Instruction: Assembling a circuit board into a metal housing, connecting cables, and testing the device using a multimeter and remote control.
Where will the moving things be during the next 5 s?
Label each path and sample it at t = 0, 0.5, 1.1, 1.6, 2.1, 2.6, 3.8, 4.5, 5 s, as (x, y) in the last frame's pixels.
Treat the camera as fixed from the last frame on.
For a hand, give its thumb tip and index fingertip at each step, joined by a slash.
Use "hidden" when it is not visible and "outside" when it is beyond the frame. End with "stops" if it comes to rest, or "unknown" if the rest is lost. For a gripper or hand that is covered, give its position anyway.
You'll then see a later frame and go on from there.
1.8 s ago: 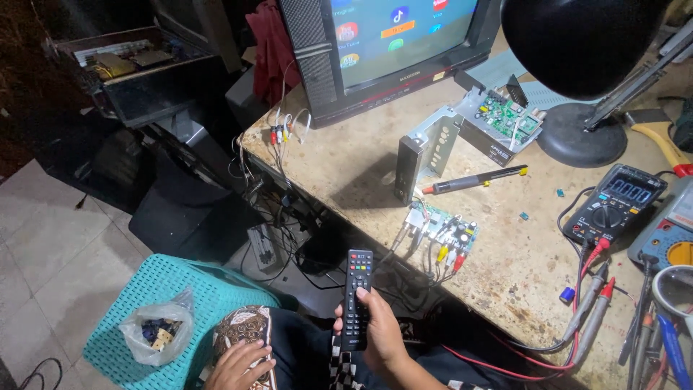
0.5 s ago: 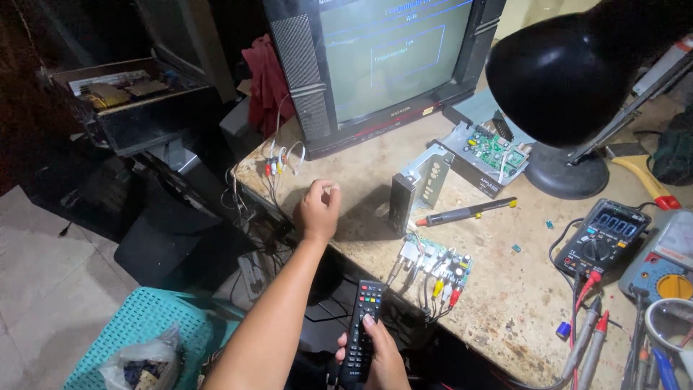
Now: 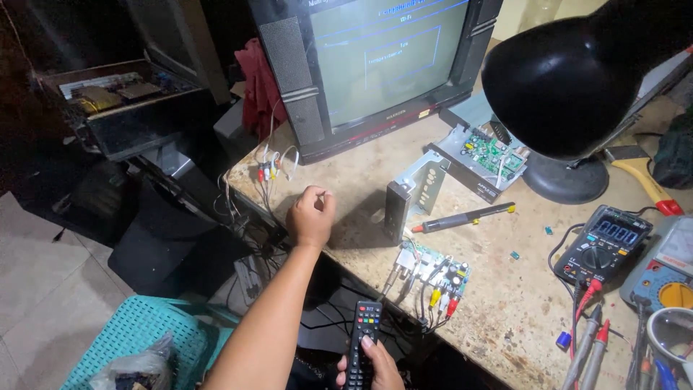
black remote control: (362, 352) (362, 351) (363, 352) (362, 366) (367, 357) stops

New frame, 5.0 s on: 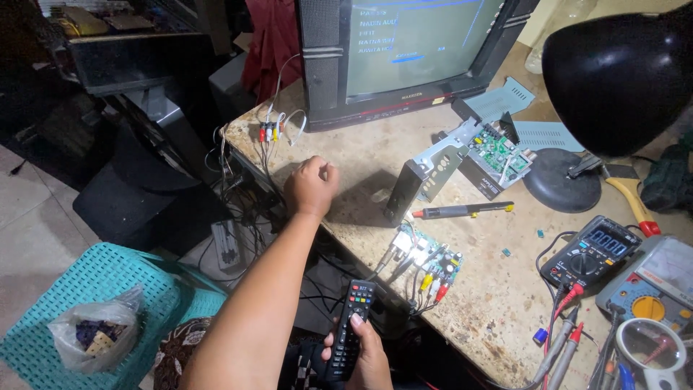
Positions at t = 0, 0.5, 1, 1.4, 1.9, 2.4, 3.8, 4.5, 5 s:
right hand: (354, 314)/(335, 321) (354, 315)/(335, 321) (353, 313)/(329, 326) (352, 312)/(327, 327) (342, 320)/(337, 315) (354, 321)/(343, 325) (350, 355)/(346, 315) (347, 350)/(346, 317) (343, 366)/(343, 321)

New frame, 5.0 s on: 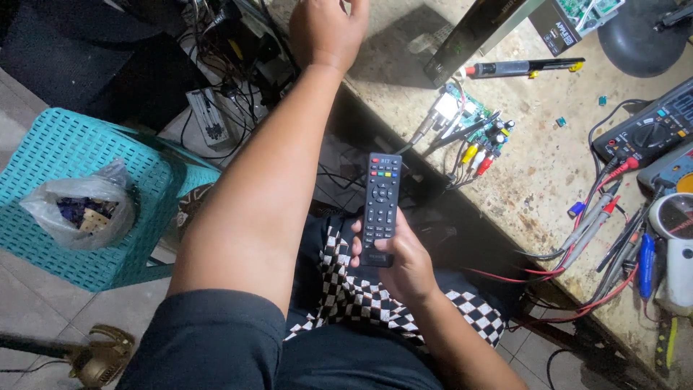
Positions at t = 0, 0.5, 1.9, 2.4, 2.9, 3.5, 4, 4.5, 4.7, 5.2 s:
black remote control: (380, 210) (379, 214) (387, 213) (389, 214) (386, 217) (381, 225) (386, 230) (380, 225) stops
right hand: (377, 243)/(371, 198) (373, 241)/(372, 207) (380, 240)/(380, 206) (383, 240)/(382, 205) (380, 244)/(382, 205) (385, 220)/(376, 204) (386, 219)/(375, 217) (382, 217)/(371, 212) (384, 218)/(371, 207) (389, 218)/(368, 210)

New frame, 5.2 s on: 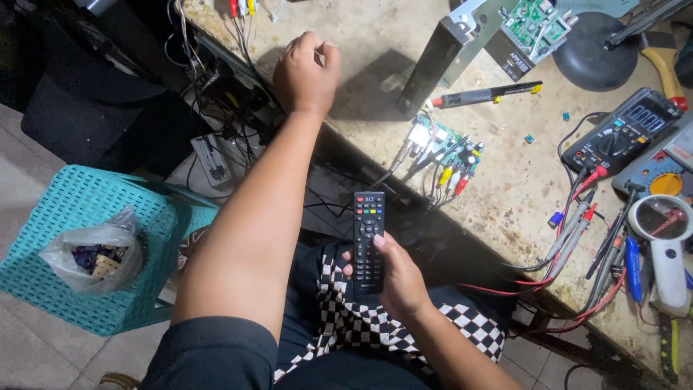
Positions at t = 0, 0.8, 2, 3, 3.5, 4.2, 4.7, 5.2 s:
black remote control: (368, 243) (369, 247) (370, 251) (369, 246) (367, 236) (378, 229) (378, 232) (377, 237)
right hand: (378, 238)/(360, 232) (377, 240)/(361, 235) (370, 245)/(358, 234) (370, 270)/(360, 227) (371, 259)/(367, 231) (376, 271)/(374, 220) (378, 253)/(372, 223) (378, 253)/(372, 226)

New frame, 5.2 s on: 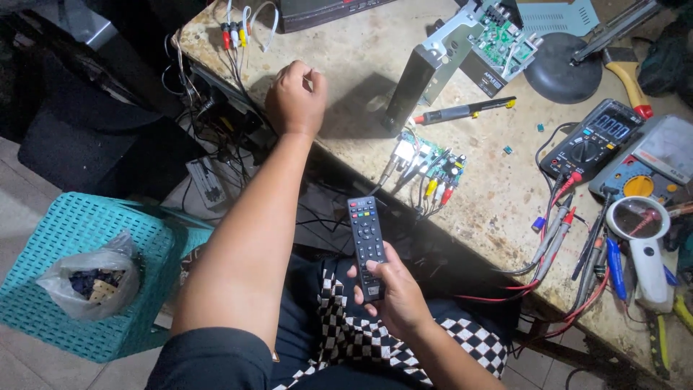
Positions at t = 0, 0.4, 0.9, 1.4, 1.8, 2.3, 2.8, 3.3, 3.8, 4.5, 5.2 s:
black remote control: (368, 248) (369, 243) (372, 241) (374, 242) (370, 241) (370, 242) (367, 247) (361, 253) (362, 266) (369, 270) (371, 267)
right hand: (370, 263)/(363, 238) (372, 266)/(364, 235) (373, 267)/(367, 234) (378, 260)/(370, 235) (375, 266)/(366, 234) (371, 280)/(364, 234) (371, 264)/(363, 240) (365, 276)/(359, 242) (364, 262)/(353, 251) (369, 262)/(356, 251) (373, 260)/(363, 260)

